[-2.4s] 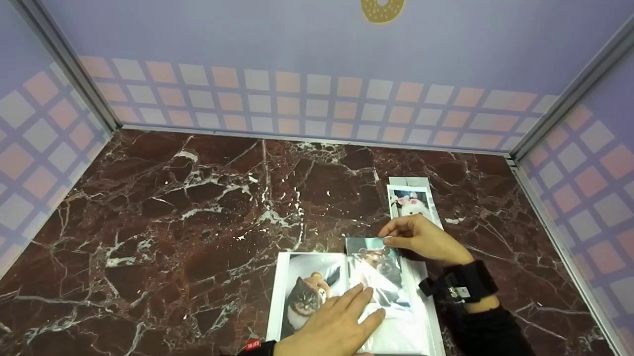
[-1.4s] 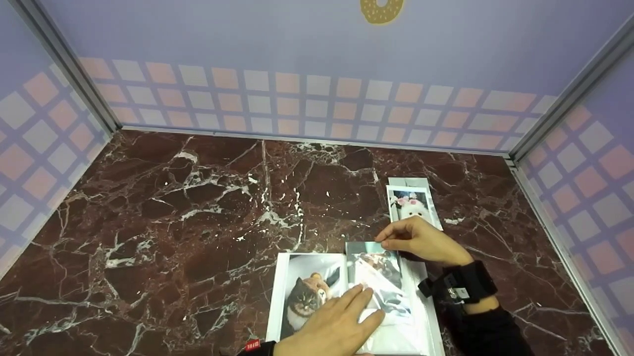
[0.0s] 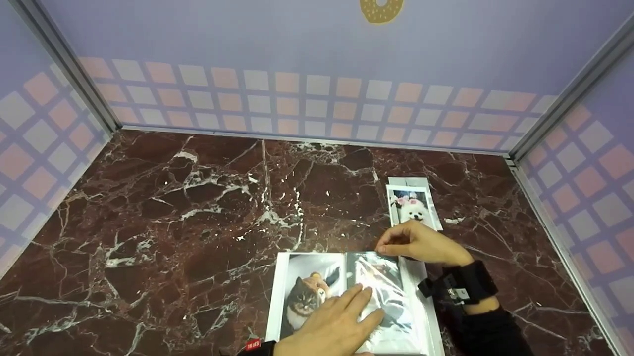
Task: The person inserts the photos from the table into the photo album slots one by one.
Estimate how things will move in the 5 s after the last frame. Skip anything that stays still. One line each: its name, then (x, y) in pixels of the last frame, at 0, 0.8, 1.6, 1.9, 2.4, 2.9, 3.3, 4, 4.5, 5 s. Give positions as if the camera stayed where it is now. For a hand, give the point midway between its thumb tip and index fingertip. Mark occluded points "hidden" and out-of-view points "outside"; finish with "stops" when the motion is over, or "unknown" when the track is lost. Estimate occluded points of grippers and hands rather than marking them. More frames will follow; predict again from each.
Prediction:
white photo album: (352, 305) (352, 305) (352, 305) (352, 305) (353, 305) (353, 305) (353, 303) (352, 303) (358, 304) (365, 304)
photo of pet in dark bear hat: (380, 295) (382, 300) (380, 300) (375, 292) (355, 274) hidden hidden hidden hidden hidden
left hand: (380, 331) (378, 328) (380, 329) (376, 324) (335, 312) (286, 328) (287, 323) (360, 341) unknown
right hand: (376, 249) (376, 254) (385, 236) (388, 232) (391, 226) (390, 228) (400, 215) (418, 215) (422, 215) (424, 216)

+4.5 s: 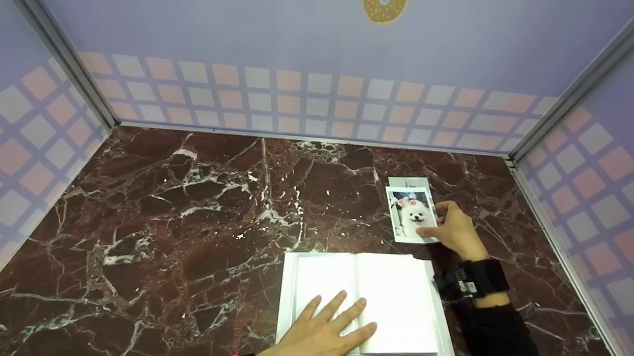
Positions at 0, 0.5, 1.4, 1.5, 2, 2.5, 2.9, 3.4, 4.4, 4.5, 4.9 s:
photo of white dog with pink bow: (412, 214) (409, 211) (394, 194) (389, 194) (358, 205) (350, 209) stops
right hand: (422, 215) (424, 216) (406, 208) (401, 210) (370, 225) (360, 232) stops

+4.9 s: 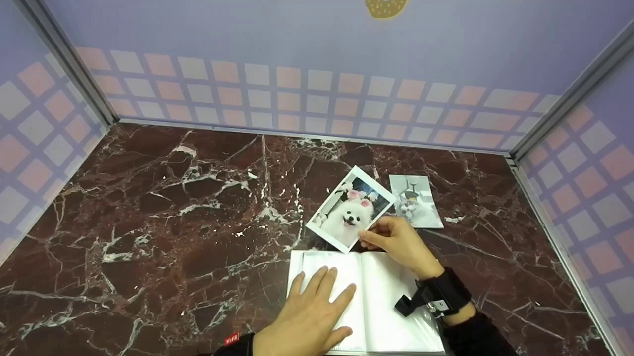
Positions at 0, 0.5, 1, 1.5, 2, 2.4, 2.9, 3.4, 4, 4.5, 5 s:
photo of white dog with pink bow: (351, 209) (353, 209) (354, 207) (354, 207) (351, 211) (349, 211) (350, 217) (344, 223) (336, 230) (337, 231) (334, 239)
right hand: (357, 233) (359, 232) (360, 231) (360, 231) (354, 235) (354, 236) (359, 241) (358, 245) (355, 233) (353, 210) (348, 217)

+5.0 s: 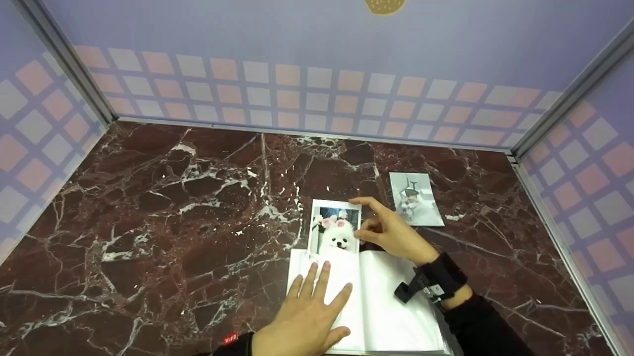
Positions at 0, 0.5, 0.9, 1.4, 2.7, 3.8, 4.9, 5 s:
white photo album: (365, 301) (365, 301) (365, 301) (365, 301) (365, 301) (365, 301) (346, 301) (347, 301)
photo of white dog with pink bow: (334, 237) (332, 247) (332, 252) (330, 266) (328, 293) (327, 296) (307, 296) (307, 295)
left hand: (349, 304) (353, 326) (347, 330) (347, 330) (348, 332) (346, 330) (343, 303) (353, 300)
right hand: (348, 215) (347, 220) (345, 223) (343, 233) (343, 249) (366, 226) (424, 202) (426, 203)

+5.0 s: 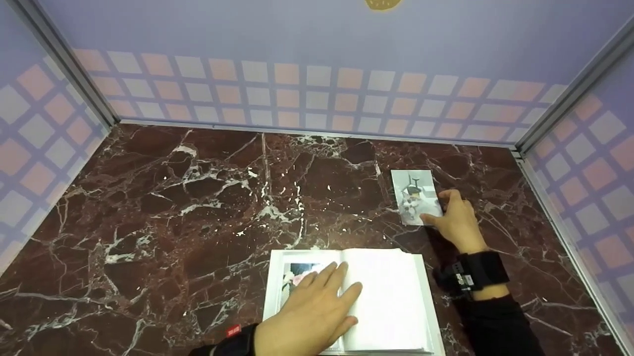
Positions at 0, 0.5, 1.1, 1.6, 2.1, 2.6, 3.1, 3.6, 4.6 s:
pale gray pet photo: (417, 197) (417, 199) (399, 190) (382, 197) (373, 205) (373, 205) (376, 210) (379, 215) (378, 217)
left hand: (354, 300) (372, 302) stops
right hand: (428, 201) (434, 201) (416, 199) (395, 212) (385, 222) (384, 223) (388, 227) (394, 229) (397, 229)

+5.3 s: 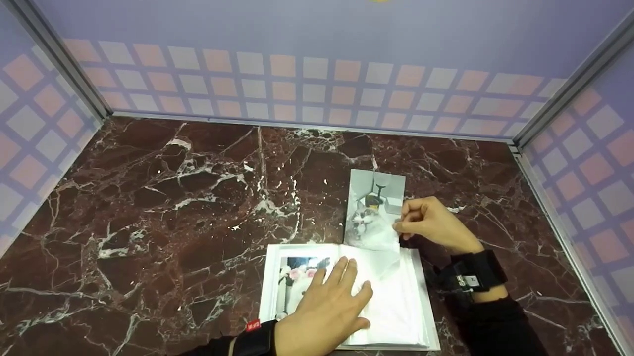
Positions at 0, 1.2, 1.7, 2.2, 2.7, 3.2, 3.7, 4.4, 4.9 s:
pale gray pet photo: (374, 212) (368, 218) (371, 224) (370, 226) (368, 241) (368, 242) (369, 246) (368, 256) (371, 262)
left hand: (367, 300) (368, 297) (368, 297) (369, 297) (369, 297) (373, 303) (374, 322) stops
right hand: (394, 224) (384, 223) (382, 217) (380, 199) (374, 213) (374, 209) (374, 209) (370, 216) (370, 220)

